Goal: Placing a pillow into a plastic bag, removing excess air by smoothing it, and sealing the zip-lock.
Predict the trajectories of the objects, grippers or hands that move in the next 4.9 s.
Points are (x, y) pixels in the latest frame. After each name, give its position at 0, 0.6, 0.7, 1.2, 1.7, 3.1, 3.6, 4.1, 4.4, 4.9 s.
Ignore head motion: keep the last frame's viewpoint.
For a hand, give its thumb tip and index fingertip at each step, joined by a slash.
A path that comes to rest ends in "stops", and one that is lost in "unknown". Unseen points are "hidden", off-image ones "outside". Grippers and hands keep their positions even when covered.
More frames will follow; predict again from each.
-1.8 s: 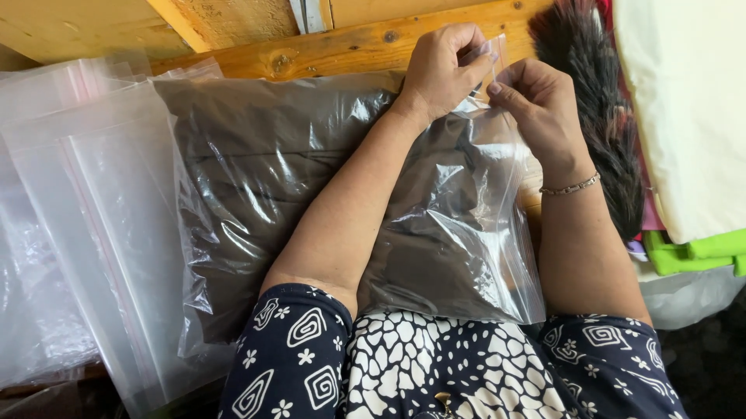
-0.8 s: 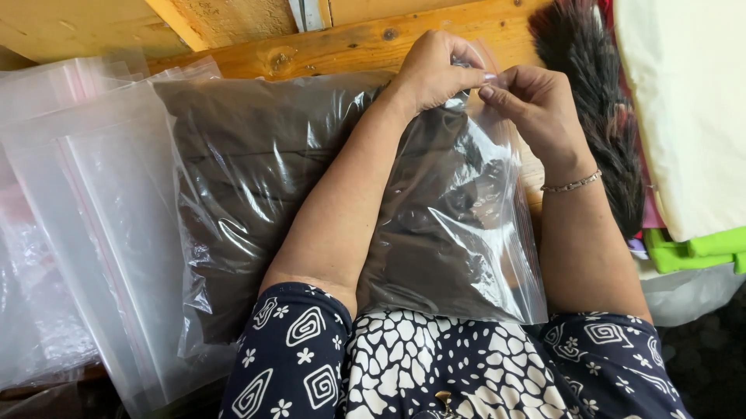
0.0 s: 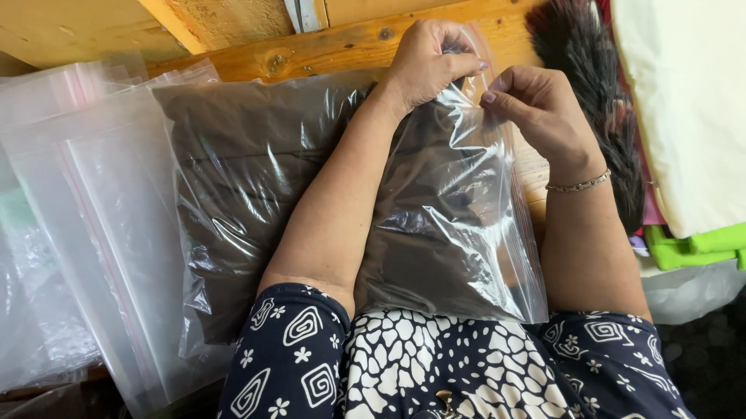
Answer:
left hand: (486, 62)/(474, 65) (478, 48)/(461, 58) (478, 49)/(462, 58) (466, 37)/(432, 50) (470, 68)/(459, 61) (476, 75)/(482, 59) (481, 82)/(484, 62) (480, 77)/(487, 61) (481, 77)/(487, 59) (493, 58)/(501, 54)
right hand: (482, 94)/(485, 107) (475, 104)/(481, 117) (475, 105)/(485, 116) (468, 112)/(470, 122) (483, 114)/(483, 127) (471, 102)/(482, 102) (475, 96)/(482, 104) (477, 94)/(484, 99) (477, 92)/(480, 94) (480, 89)/(486, 91)

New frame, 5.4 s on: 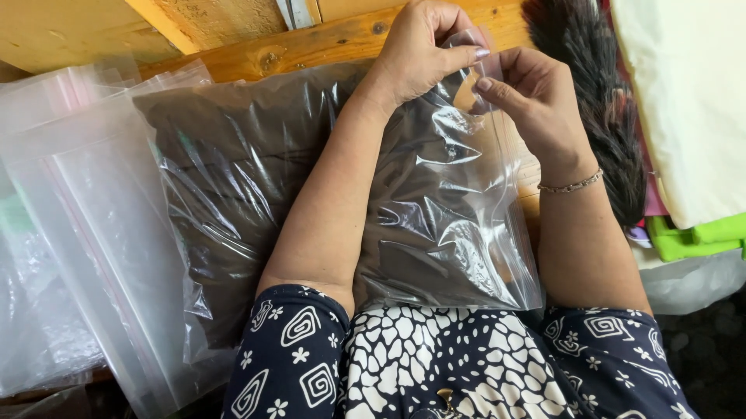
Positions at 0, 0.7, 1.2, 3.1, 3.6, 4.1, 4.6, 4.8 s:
brown pillow in clear zip-lock bag: (333, 193) (333, 192) (335, 193) (315, 183) (322, 171) (337, 164) (331, 164) (327, 160)
left hand: (486, 52)/(476, 55) (475, 31)/(468, 38) (476, 70)/(472, 22) unknown
right hand: (476, 80)/(481, 79) (473, 99)/(480, 115) (472, 106)/(476, 117) (464, 135)/(467, 150) (470, 120)/(481, 135) (482, 96)/(495, 96) (510, 150)/(527, 151) (525, 163)/(540, 164)

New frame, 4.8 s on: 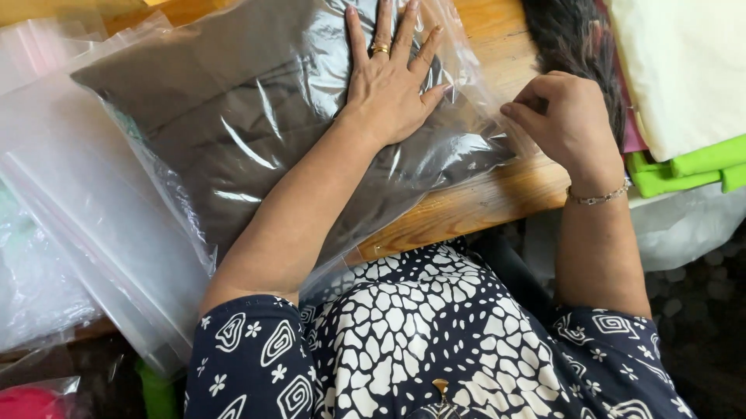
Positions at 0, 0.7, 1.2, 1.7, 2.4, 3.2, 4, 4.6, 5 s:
left hand: (452, 84)/(441, 27) (465, 87)/(470, 29) (475, 99)/(464, 38) (474, 98)/(464, 37) (464, 101)/(458, 43) (468, 101)/(457, 42) (457, 89)/(448, 40) (464, 101)/(456, 34) (464, 103)/(456, 38)
right hand: (505, 109)/(520, 110) (484, 78)/(470, 64) (501, 152)/(494, 139) (503, 139)/(487, 138) (485, 121)/(476, 116) (521, 146)/(527, 150) (511, 156)/(520, 140) (512, 155)/(520, 165) (520, 156)/(517, 166)

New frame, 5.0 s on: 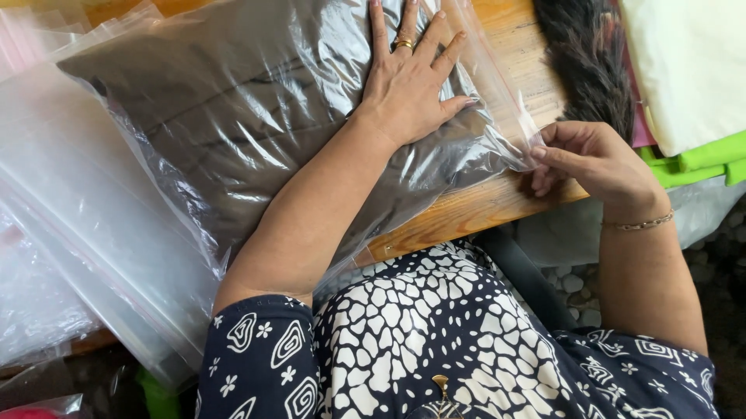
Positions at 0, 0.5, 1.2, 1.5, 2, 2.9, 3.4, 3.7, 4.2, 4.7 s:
right hand: (532, 152)/(529, 163) (533, 155)/(537, 162) (539, 160)/(538, 173) (535, 159)/(545, 174) (545, 152)/(534, 150) (528, 135)/(532, 154) (533, 135)/(528, 154) (516, 121)/(530, 142) (524, 108)/(514, 123) (508, 120)/(509, 131)

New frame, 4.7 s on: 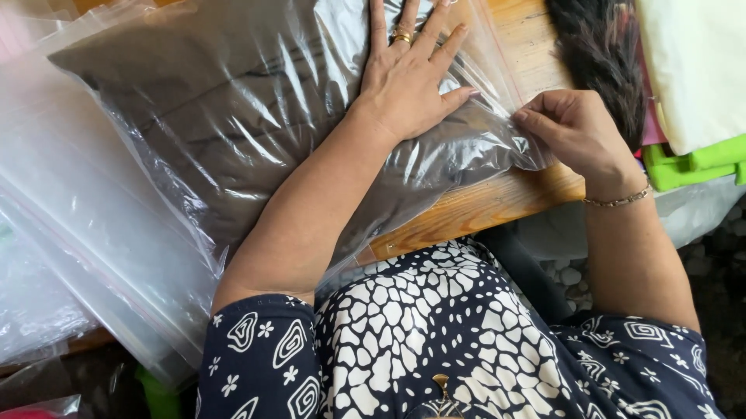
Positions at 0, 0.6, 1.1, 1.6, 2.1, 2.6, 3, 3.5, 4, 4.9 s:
brown pillow in clear zip-lock bag: (302, 108) (302, 108) (302, 108) (300, 108) (300, 109) (311, 108) (308, 111) (326, 112) (331, 117) (322, 116)
left hand: (478, 88)/(465, 22) (476, 96)/(470, 28) (476, 95)/(469, 28) (477, 94)/(471, 26) (478, 95)/(470, 28) (485, 56)/(466, 6) unknown
right hand: (515, 115)/(515, 126) (507, 100)/(517, 120) (499, 83)/(507, 97) (503, 63)/(499, 76) (494, 67)/(500, 80) (507, 96)/(515, 113) (506, 98)/(513, 102) (532, 102)/(542, 123) (525, 102)/(534, 104) (505, 79)/(516, 67)

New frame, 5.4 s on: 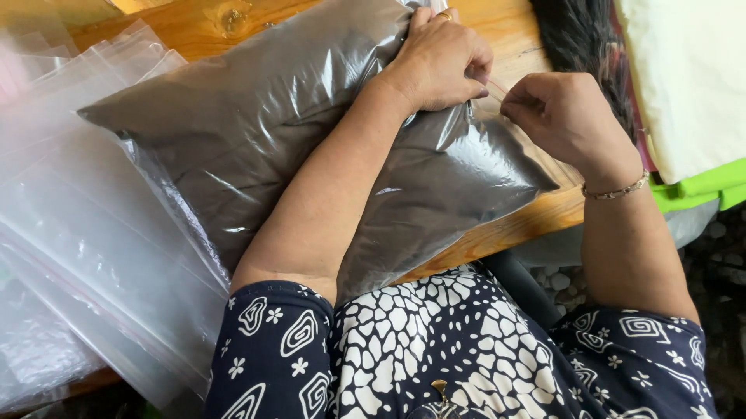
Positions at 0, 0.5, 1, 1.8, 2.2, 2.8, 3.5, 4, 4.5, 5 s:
left hand: (480, 92)/(477, 89) (482, 89)/(479, 89) (476, 89)/(475, 89) (479, 81)/(479, 82) (470, 73)/(465, 78) (461, 67)/(476, 66) (484, 58)/(473, 57) (477, 49)/(458, 43) unknown
right hand: (506, 110)/(509, 111) (500, 99)/(503, 100) (495, 104)/(503, 101) (487, 96)/(490, 91) (496, 97)/(497, 95) (495, 78)/(498, 78) (508, 96)/(550, 111) (562, 171)/(571, 195) (567, 118)/(580, 94) (531, 105)/(537, 109)

